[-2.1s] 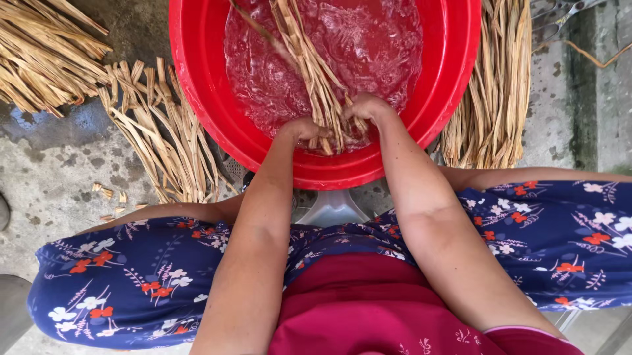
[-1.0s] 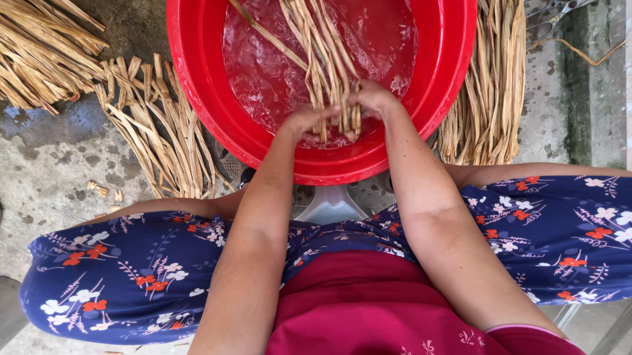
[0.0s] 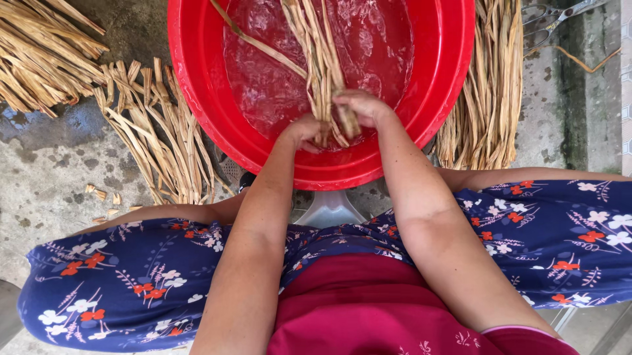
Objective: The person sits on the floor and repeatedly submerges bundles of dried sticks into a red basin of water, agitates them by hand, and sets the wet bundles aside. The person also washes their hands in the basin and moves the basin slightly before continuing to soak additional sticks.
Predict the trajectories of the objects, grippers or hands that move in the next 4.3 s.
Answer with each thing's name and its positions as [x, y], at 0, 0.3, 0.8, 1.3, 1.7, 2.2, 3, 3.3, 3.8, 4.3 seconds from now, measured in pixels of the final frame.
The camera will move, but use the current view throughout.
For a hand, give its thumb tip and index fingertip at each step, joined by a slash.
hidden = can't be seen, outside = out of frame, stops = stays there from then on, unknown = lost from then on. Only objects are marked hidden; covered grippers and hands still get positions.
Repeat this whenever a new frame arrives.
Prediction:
bundle of dried tan stalks: [322, 67] [307, 57] [310, 60] [325, 94] [321, 5] [314, 22] [336, 65] outside [282, 15] [281, 23]
left hand: [334, 127]/[333, 129] [348, 131]/[346, 129] [320, 95]/[309, 101] [217, 24]/[223, 19] [228, 44]/[248, 58] [287, 79]/[276, 89] [195, 15]/[204, 6] [182, 29]/[216, 46] [292, 72]/[279, 89] [309, 43]/[318, 51]
right hand: [328, 101]/[332, 97] [327, 105]/[334, 106] [299, 120]/[294, 121] [392, 141]/[393, 129] [380, 70]/[384, 51] [337, 121]/[333, 107] [468, 116]/[470, 103] [441, 69]/[435, 38] [318, 110]/[320, 105] [329, 122]/[341, 126]

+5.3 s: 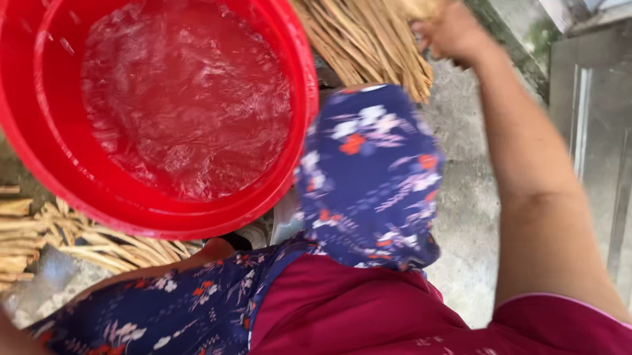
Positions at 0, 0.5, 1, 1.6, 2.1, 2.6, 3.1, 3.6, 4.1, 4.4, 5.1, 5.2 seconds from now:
bundle of dried tan stalks: [410, 8] [369, 34] hidden hidden hidden hidden hidden hidden hidden hidden hidden hidden
bundle of dried tan stalks: hidden hidden hidden [153, 216] [150, 206] [98, 244] outside [122, 186] [205, 92] [214, 95] [195, 97] [182, 97]
right hand: [421, 26]/[422, 29] [387, 68]/[416, 39] [437, 38]/outside outside [332, 6]/outside [339, 9]/outside [335, 21]/outside [305, 29]/outside [223, 85]/[230, 85] [254, 105]/[258, 107] [197, 131]/[202, 123] [182, 143]/[191, 124]

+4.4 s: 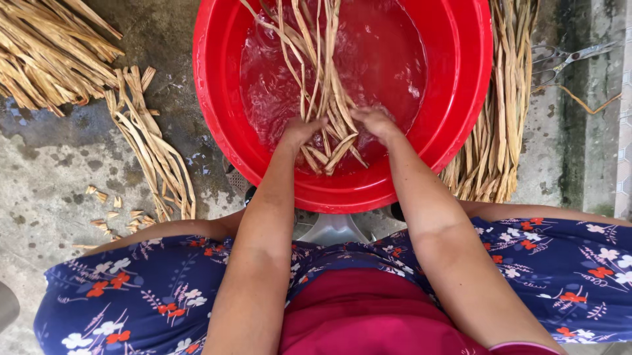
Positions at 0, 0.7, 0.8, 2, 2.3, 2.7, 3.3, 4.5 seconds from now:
bundle of dried tan stalks: [321, 79] [315, 73] [308, 67] [332, 76] [334, 84] [354, 76] [312, 68] [308, 82]
left hand: [328, 120]/[299, 120] [309, 95]/[320, 94] [302, 91]/[319, 88] [348, 108]/[350, 108] [345, 139]/[338, 125] [340, 104]/[335, 108] [297, 79]/[320, 80] [302, 71]/[326, 70]
right hand: [350, 112]/[348, 114] [307, 107]/[312, 102] [293, 111]/[308, 99] [347, 94]/[345, 89] [346, 83]/[358, 75] [353, 95]/[355, 108] [310, 94]/[307, 80] [303, 94]/[306, 71]

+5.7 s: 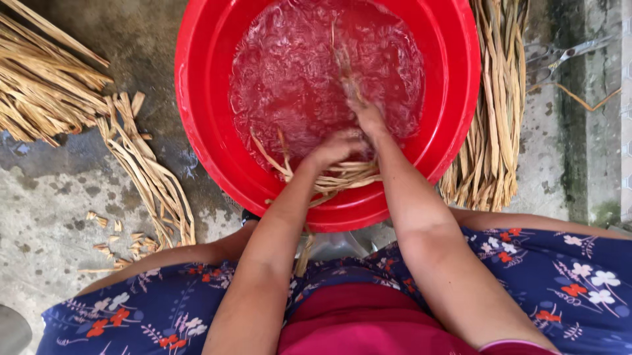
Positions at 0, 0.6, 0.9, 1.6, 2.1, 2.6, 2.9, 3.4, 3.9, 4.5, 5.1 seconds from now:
bundle of dried tan stalks: [346, 173] [328, 160] [327, 163] [340, 128] [315, 110] [327, 114] [338, 125] [336, 101] [337, 105] [320, 81] [330, 100]
left hand: [370, 145]/[370, 134] [307, 93]/[330, 91] [320, 95]/[336, 95] [263, 63]/[278, 66] [311, 87]/[331, 74] [296, 74]/[314, 72] [315, 104]/[300, 101] [321, 93]/[337, 93] [286, 62]/[293, 59] [312, 107]/[330, 110] [317, 102]/[324, 104]
right hand: [347, 93]/[346, 98] [319, 94]/[333, 62] [321, 85]/[322, 69] [390, 54]/[389, 58] [317, 79]/[318, 60] [327, 78]/[328, 64] [373, 85]/[369, 91] [340, 83]/[334, 87] [367, 52]/[356, 61] [325, 100]/[322, 95] [344, 94]/[347, 88]

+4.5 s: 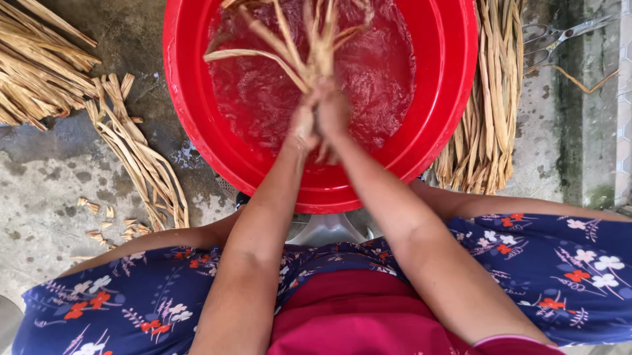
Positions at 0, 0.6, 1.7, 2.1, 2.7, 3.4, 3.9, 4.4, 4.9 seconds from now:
bundle of dried tan stalks: [316, 64] [326, 84] [322, 85] [327, 82] [324, 76] [329, 88] [335, 86] [332, 83] [330, 84]
left hand: [307, 90]/[325, 94] [313, 85]/[320, 88] [313, 128]/[305, 115] [315, 133]/[312, 115] [299, 101]/[288, 99] [326, 123]/[312, 120] [332, 136]/[319, 123] [332, 119]/[324, 118] [329, 122]/[321, 125]
right hand: [320, 82]/[318, 77] [340, 77]/[343, 71] [363, 68]/[357, 69] [323, 90]/[334, 86] [375, 88]/[374, 94] [330, 128]/[335, 118] [342, 142]/[343, 129] [333, 130]/[337, 121] [334, 139]/[335, 124]

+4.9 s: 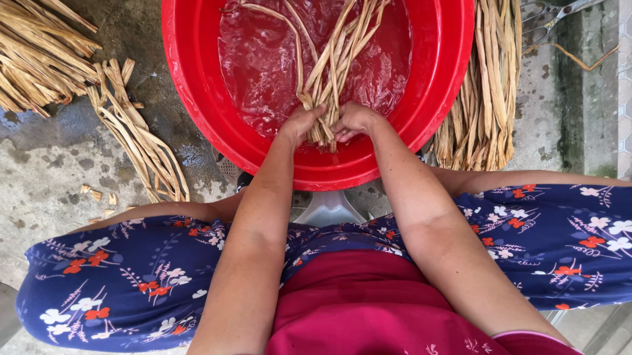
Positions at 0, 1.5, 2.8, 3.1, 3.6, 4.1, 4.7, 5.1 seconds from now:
bundle of dried tan stalks: [329, 71] [307, 87] [347, 42] [339, 50] [300, 49] [319, 65] [311, 38] [345, 14]
left hand: [328, 107]/[320, 112] [245, 152]/[252, 129] [295, 107]/[287, 112] [330, 124]/[322, 135] [246, 109]/[241, 105] [313, 141]/[302, 143] [310, 126]/[306, 131] [277, 79]/[271, 68]
right hand: [334, 125]/[335, 111] [404, 15]/[389, 10] [293, 76]/[301, 80] [302, 77]/[306, 81] outside [307, 35]/[303, 41] [281, 80]/[279, 79] [386, 19]/[381, 24]

